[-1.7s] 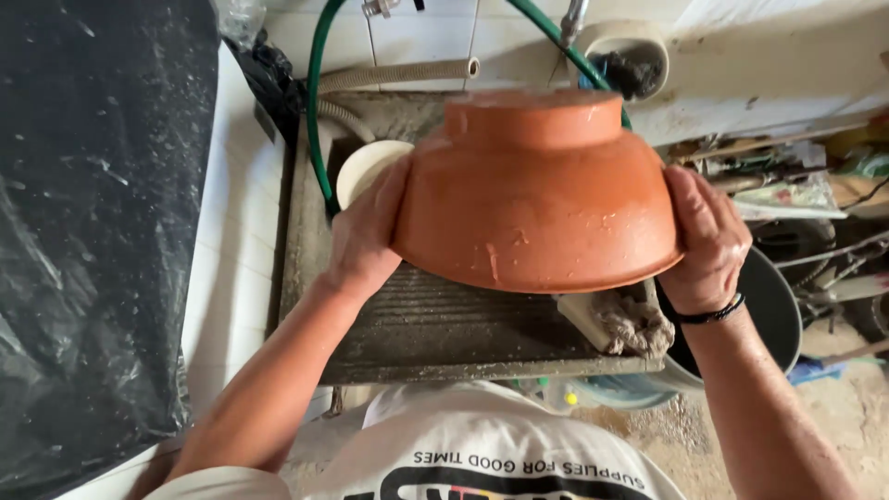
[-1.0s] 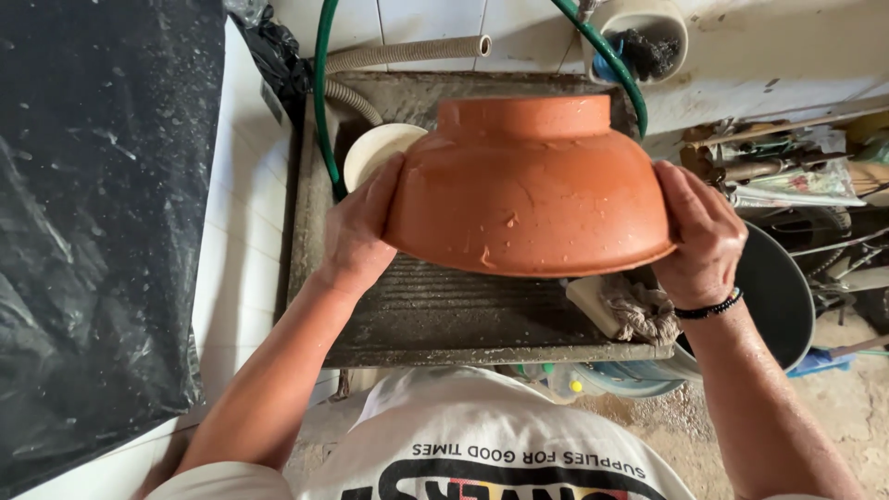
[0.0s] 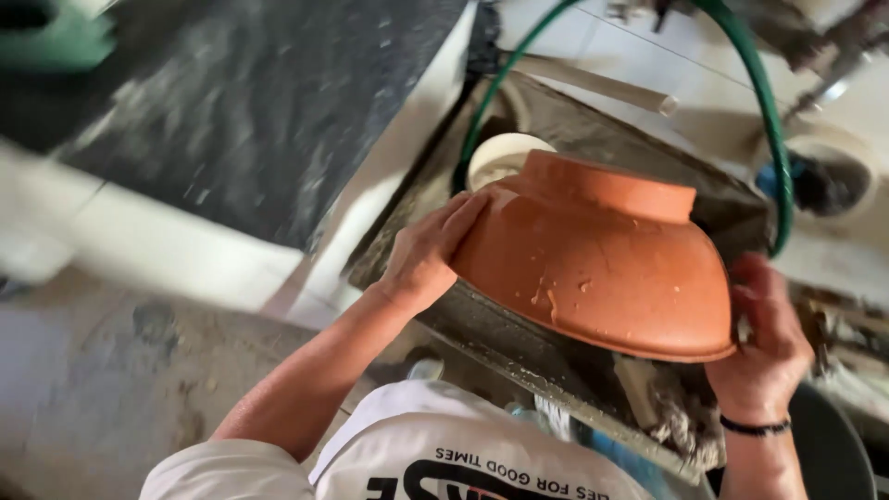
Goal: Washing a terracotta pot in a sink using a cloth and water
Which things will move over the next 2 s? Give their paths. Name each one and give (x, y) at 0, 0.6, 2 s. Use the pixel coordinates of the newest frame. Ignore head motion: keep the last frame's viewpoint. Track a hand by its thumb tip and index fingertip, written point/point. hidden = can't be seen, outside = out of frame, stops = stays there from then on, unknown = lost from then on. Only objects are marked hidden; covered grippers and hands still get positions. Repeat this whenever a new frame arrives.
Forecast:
large terracotta bowl-shaped pot: (594, 261) (561, 350) outside
left hand: (476, 244)/(485, 199) (396, 381)/(392, 331) outside
right hand: (737, 297)/(756, 263) (659, 320)/(650, 288) outside

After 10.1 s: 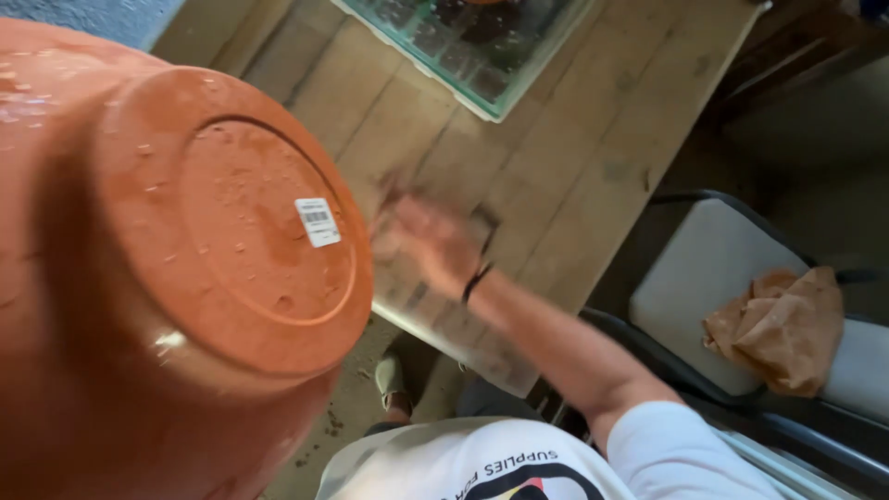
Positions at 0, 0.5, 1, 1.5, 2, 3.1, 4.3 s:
large terracotta bowl-shaped pot: hidden hidden (351, 190) (322, 143) (313, 119) (260, 119) (352, 133)
stained cloth with red trim: (400, 215) (517, 261) (667, 146) (604, 137) (616, 153) stops
right hand: (388, 224)/(393, 217) (533, 282)/(532, 249) (657, 151)/(652, 142) (602, 169)/(593, 138) (627, 189)/(616, 177) (553, 118)/(549, 97) (678, 47)/(681, 38)

